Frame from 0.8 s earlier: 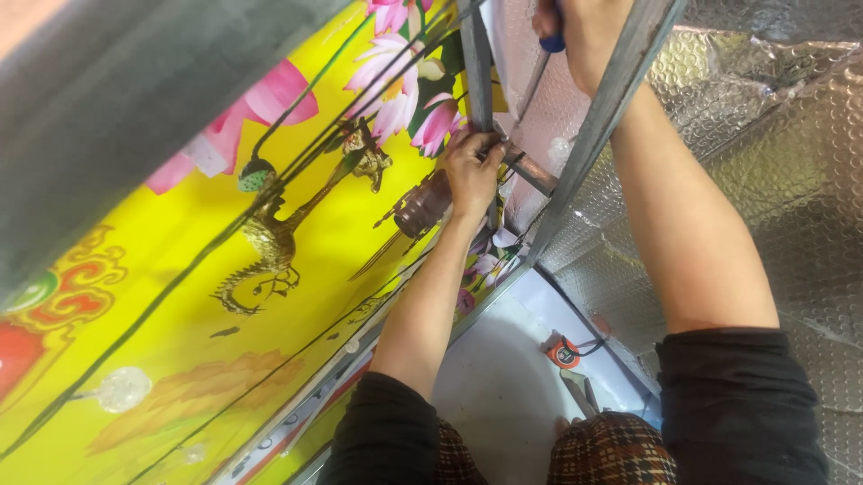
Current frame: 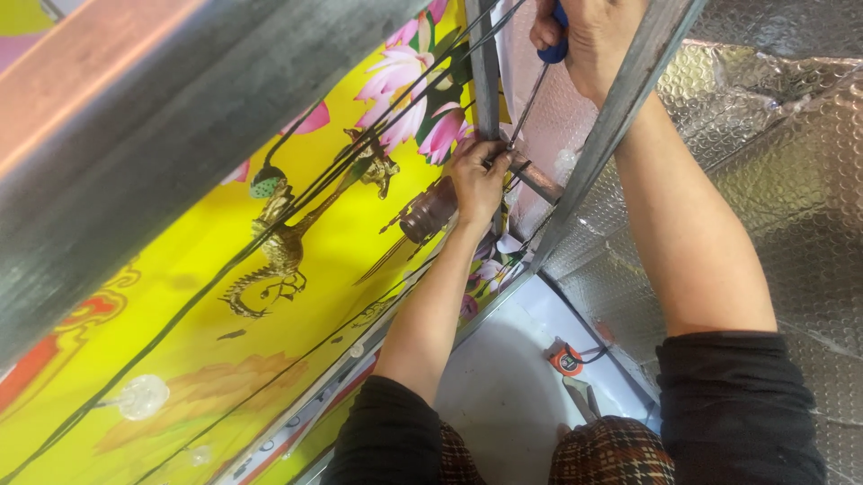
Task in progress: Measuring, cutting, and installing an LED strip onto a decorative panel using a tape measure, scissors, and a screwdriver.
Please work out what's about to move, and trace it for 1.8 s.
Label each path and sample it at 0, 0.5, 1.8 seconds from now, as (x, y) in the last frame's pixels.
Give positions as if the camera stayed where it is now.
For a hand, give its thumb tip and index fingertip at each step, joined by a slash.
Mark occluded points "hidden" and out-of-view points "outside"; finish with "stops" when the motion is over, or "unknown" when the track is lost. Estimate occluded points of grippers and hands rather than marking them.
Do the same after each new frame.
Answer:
right hand: outside outside (524, 2)/outside

